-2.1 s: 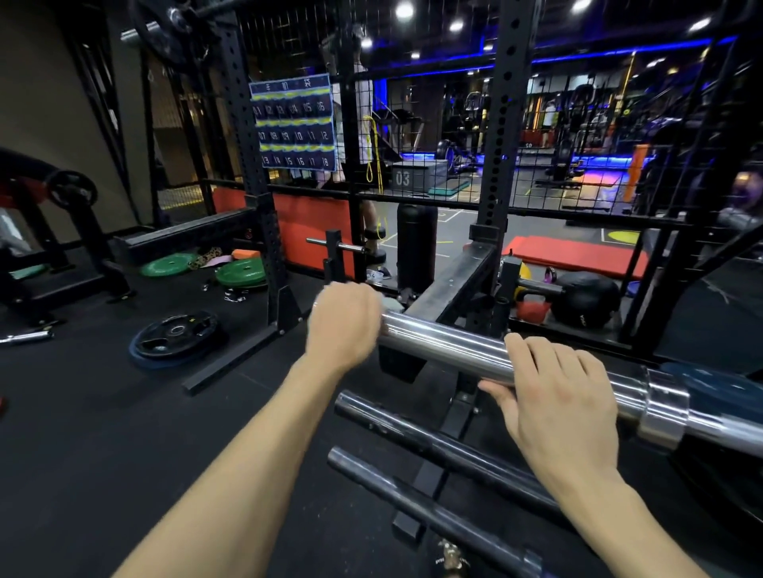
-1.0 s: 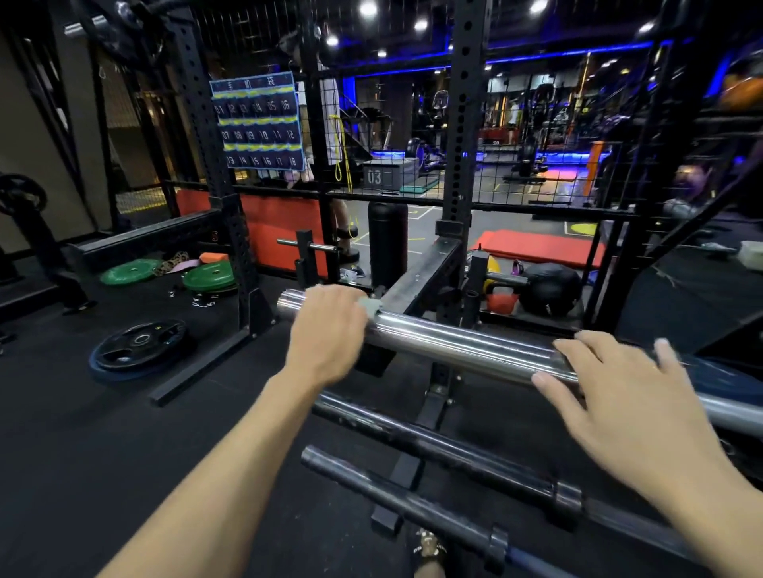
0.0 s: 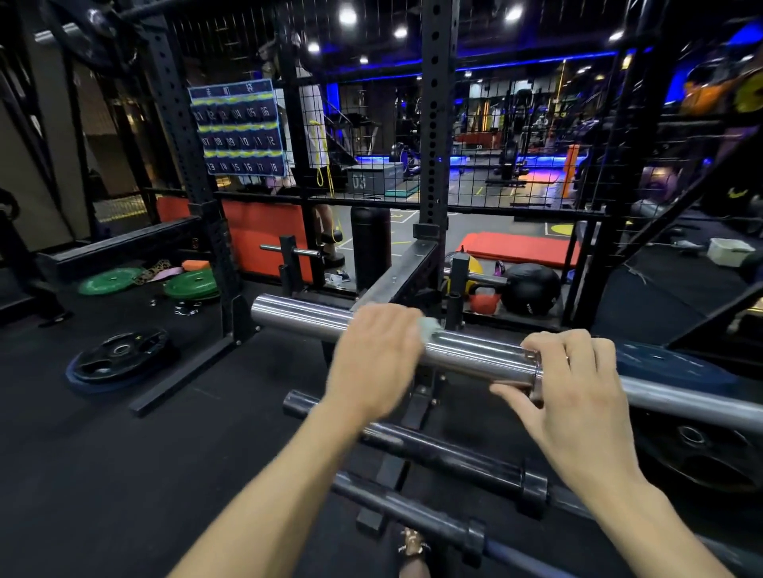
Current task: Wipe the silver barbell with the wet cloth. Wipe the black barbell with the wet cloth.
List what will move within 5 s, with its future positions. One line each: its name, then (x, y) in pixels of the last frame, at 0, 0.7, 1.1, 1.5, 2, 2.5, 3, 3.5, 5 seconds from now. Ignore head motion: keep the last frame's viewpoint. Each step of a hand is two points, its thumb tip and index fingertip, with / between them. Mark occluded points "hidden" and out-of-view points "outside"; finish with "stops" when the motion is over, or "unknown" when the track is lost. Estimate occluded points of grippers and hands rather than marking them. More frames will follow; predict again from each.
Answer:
pale green cloth: (428, 328) (400, 321) (362, 317) (307, 303) (376, 321) (410, 332) (395, 509) outside (611, 540)
left hand: (417, 328)/(426, 329) (384, 311)/(391, 327) (350, 315)/(361, 326) (292, 301)/(291, 320) (361, 317)/(370, 320) (394, 330)/(405, 319) (373, 454)/(419, 470) outside (525, 556)/(534, 549)
right hand: (498, 391)/(537, 351) (511, 367)/(527, 324) (487, 397)/(515, 343) (417, 343)/(456, 346) (440, 380)/(465, 341) (439, 373)/(457, 338) (439, 472)/(431, 451) outside (616, 522)/(595, 495)

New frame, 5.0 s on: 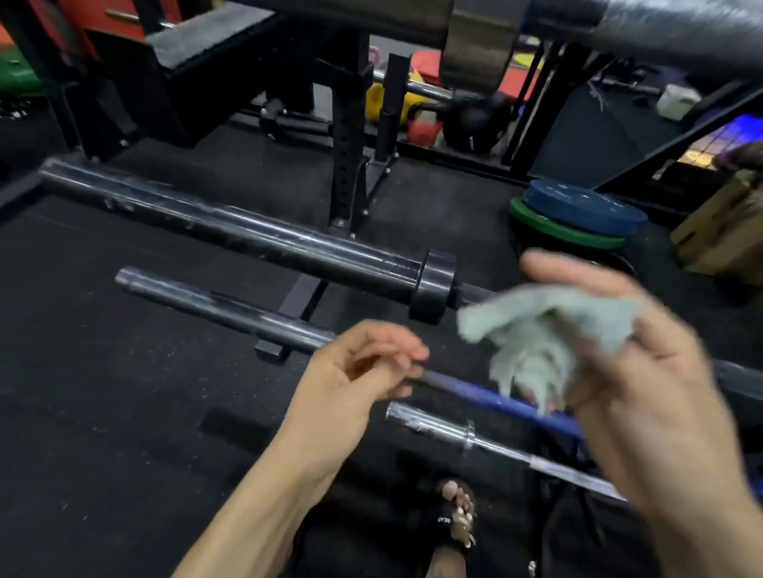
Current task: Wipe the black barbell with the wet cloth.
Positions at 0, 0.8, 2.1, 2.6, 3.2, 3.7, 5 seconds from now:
pale green cloth: (542, 336) (486, 222) (452, 249) (427, 245) (440, 245) (441, 240) (432, 240)
left hand: (408, 367)/(420, 358) (432, 296)/(413, 329) (435, 296)/(416, 331) (439, 288)/(419, 313) (436, 293)/(417, 317) (437, 302)/(419, 312) (433, 298)/(421, 321)
right hand: (557, 311)/(536, 269) (486, 229)/(494, 198) (467, 264)/(437, 234) (472, 281)/(434, 253) (475, 268)/(430, 234) stops

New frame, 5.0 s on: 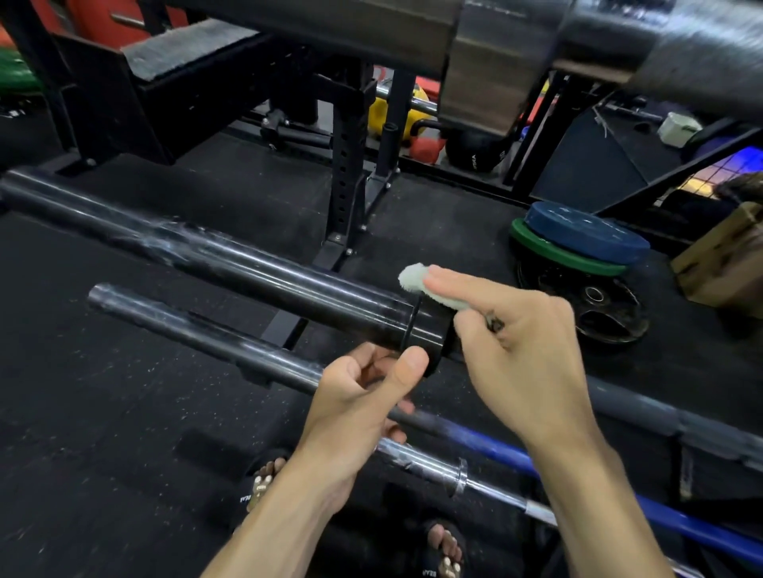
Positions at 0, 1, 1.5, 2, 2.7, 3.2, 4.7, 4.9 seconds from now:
pale green cloth: (427, 284) (446, 287) (477, 272) (457, 299) (462, 303) (423, 291) (393, 347) (380, 326)
left hand: (424, 354)/(412, 370) (428, 361)/(409, 361) (418, 376)/(397, 352) (423, 369)/(404, 346) (431, 364)/(406, 343) (418, 355)/(405, 346) (387, 321)/(396, 311) (375, 320)/(379, 306)
right hand: (472, 315)/(424, 281) (480, 310)/(428, 286) (518, 288)/(469, 249) (481, 312)/(437, 288) (467, 311)/(429, 293) (459, 313)/(403, 280) (418, 356)/(418, 281) (411, 351)/(420, 281)

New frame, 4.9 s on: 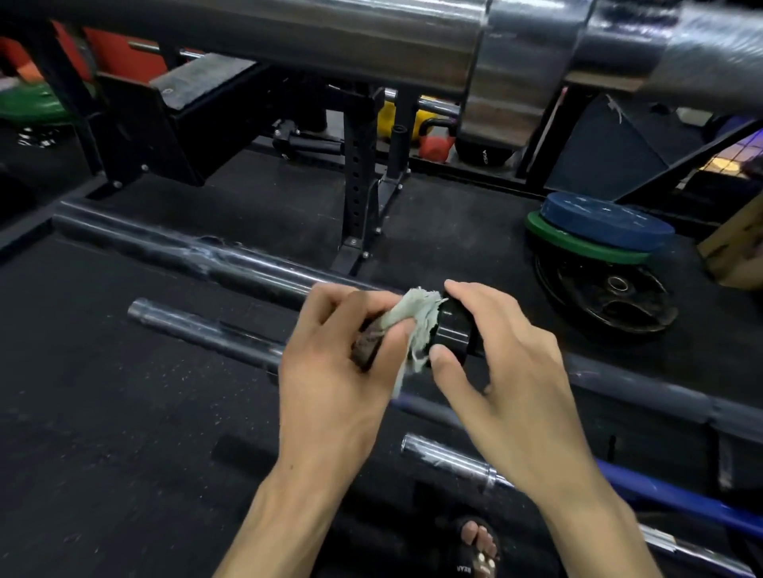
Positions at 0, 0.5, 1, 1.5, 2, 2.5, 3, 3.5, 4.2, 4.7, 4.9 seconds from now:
pale green cloth: (408, 328) (338, 289) (283, 274) (297, 291) (342, 298) (435, 316) (429, 305) (388, 307) (389, 285) (312, 256) (417, 285)
left hand: (403, 322)/(406, 309) (331, 268)/(318, 274) (273, 274)/(269, 263) (290, 314)/(289, 283) (328, 326)/(329, 297) (410, 338)/(420, 301) (408, 318)/(425, 295) (381, 301)/(384, 284) (396, 307)/(393, 279) (307, 283)/(310, 260) (399, 322)/(411, 298)
right hand: (439, 349)/(444, 283) (435, 349)/(444, 285) (437, 348)/(447, 288) (434, 346)/(445, 285) (435, 341)/(446, 287) (423, 368)/(438, 299) (427, 369)/(442, 309) (436, 364)/(442, 309) (439, 362)/(442, 310) (436, 362)/(439, 313) (436, 350)/(440, 327)

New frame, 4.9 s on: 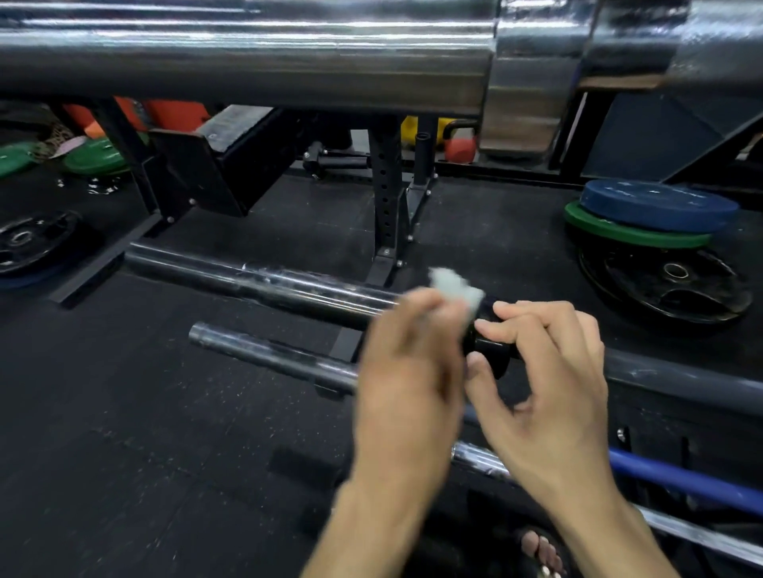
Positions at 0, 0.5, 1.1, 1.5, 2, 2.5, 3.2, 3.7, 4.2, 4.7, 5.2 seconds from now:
pale green cloth: (455, 293) (458, 299) (303, 267) (288, 265) (297, 268) (348, 275) (354, 270) (296, 264) (327, 266) (377, 273) (443, 289)
left hand: (441, 331)/(450, 306) (431, 327)/(449, 301) (276, 283)/(294, 264) (269, 285)/(284, 269) (281, 289)/(291, 272) (344, 307)/(350, 289) (336, 285)/(342, 268) (282, 275)/(285, 262) (311, 286)/(318, 273) (365, 299)/(372, 280) (419, 313)/(428, 295)
right hand: (480, 356)/(482, 333) (478, 347)/(482, 340) (468, 354)/(493, 305) (476, 359)/(494, 325) (474, 347)/(489, 317) (471, 351)/(488, 325) (485, 347)/(491, 319) (477, 354)/(485, 303) (482, 349)/(486, 323) (477, 350)/(483, 342) (483, 347)/(492, 291)

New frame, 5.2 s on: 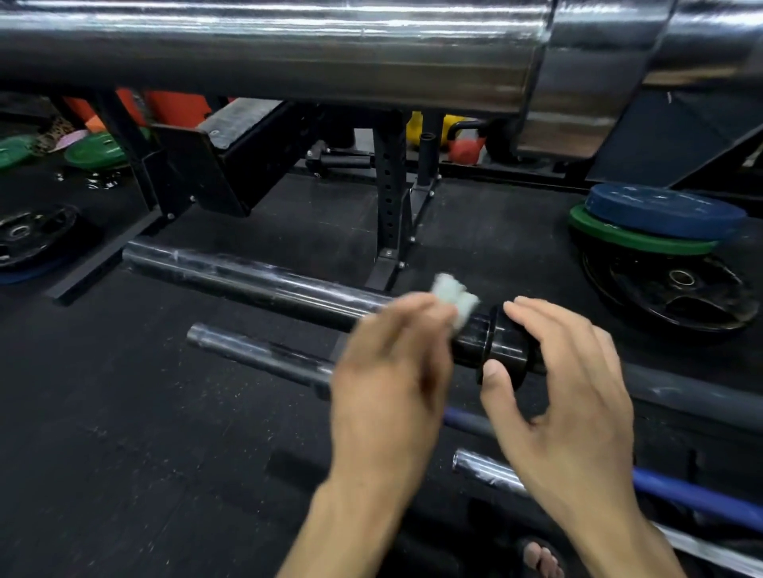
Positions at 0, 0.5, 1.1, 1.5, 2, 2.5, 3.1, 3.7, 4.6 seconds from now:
pale green cloth: (454, 299) (458, 305) (308, 266) (308, 270) (312, 271) (290, 274) (411, 291) (276, 258) (201, 244)
left hand: (429, 324)/(438, 306) (431, 330)/(439, 309) (297, 287)/(301, 268) (303, 289)/(303, 273) (302, 296)/(306, 279) (284, 307)/(291, 281) (389, 324)/(401, 301) (248, 291)/(263, 276) (189, 269)/(195, 251)
right hand: (496, 362)/(506, 302) (487, 368)/(504, 336) (490, 371)/(501, 341) (493, 374)/(500, 377) (491, 367)/(497, 366) (492, 344)/(500, 328) (477, 329)/(478, 315) (417, 291)/(439, 311) (391, 328)/(404, 305)

